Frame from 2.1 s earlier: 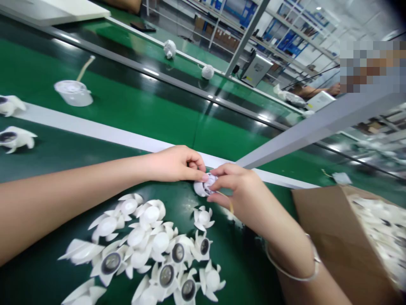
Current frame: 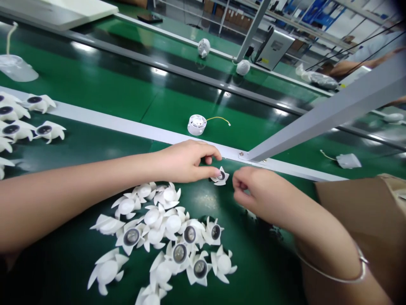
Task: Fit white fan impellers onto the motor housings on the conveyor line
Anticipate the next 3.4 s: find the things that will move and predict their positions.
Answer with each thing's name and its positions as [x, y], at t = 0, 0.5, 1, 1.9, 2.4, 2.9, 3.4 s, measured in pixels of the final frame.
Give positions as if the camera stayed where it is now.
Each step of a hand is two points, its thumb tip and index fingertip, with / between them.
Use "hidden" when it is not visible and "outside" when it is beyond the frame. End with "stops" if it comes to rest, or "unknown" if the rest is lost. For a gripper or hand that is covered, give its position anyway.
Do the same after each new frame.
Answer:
white motor housing with yellow wire: [348, 161] [348, 161] [348, 161] [348, 161] [314, 147] [253, 155] [210, 174]
left hand: [221, 174]/[220, 163] [213, 178]/[215, 175] [212, 176]/[213, 176] [213, 177]/[213, 176] [212, 178]/[212, 176] [214, 174]/[214, 173] [220, 169]/[214, 167]
right hand: [241, 189]/[244, 195] [224, 175]/[227, 181] [222, 177]/[225, 182] [293, 142]/[343, 138] [293, 145]/[308, 144] [276, 174]/[282, 169] [226, 184]/[222, 185]

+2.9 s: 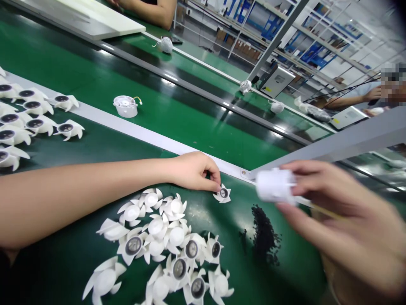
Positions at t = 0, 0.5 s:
white motor housing with yellow wire: [275, 186] [223, 191]
right hand: [280, 198]/[286, 194] [229, 201]/[226, 202]

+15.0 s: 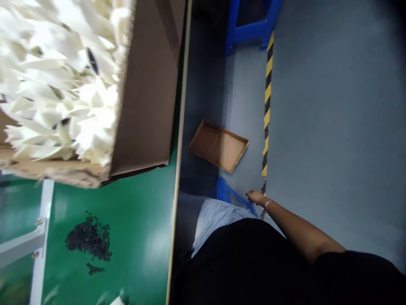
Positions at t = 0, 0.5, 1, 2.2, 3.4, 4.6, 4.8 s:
white motor housing with yellow wire: hidden [69, 163] [69, 163] [69, 163] [69, 163] [35, 259] [64, 278]

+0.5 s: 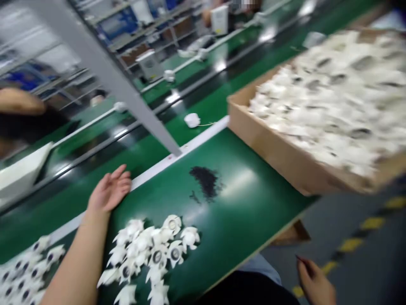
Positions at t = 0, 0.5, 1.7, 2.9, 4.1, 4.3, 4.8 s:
white fan impeller: hidden [124, 238] [138, 202] [139, 202] [138, 200] [132, 203] hidden
white motor housing with yellow wire: [192, 120] [192, 120] [192, 120] [192, 120] [176, 156] [164, 176] [142, 196]
left hand: [115, 169]/[126, 167] [111, 244]/[137, 212] [136, 213]/[140, 195] [138, 209]/[140, 198] [137, 211]/[140, 195] [122, 203]/[138, 179] [132, 198]/[142, 181]

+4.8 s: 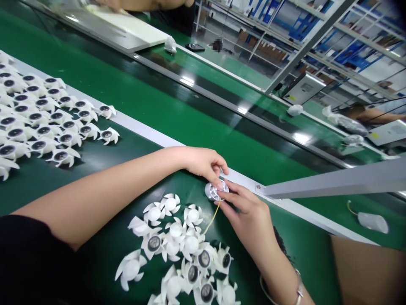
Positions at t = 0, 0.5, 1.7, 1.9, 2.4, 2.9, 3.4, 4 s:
white motor housing with yellow wire: [216, 190] [265, 166] stops
white fan impeller: [193, 216] [193, 216] [193, 216] [203, 196] [210, 181] [211, 182] [211, 182] [212, 178]
left hand: [222, 191]/[228, 178] [240, 183]/[237, 144] [203, 217]/[230, 201] [198, 211]/[212, 208] [211, 193]/[217, 191] [213, 192]/[219, 191] [213, 193]/[220, 190] [216, 188]/[216, 185]
right hand: [221, 200]/[217, 193] [251, 204]/[249, 181] [288, 222]/[278, 216] [289, 227]/[278, 220] [263, 286]/[275, 259] [246, 277]/[272, 247] [253, 275]/[270, 246] [281, 293]/[284, 286]

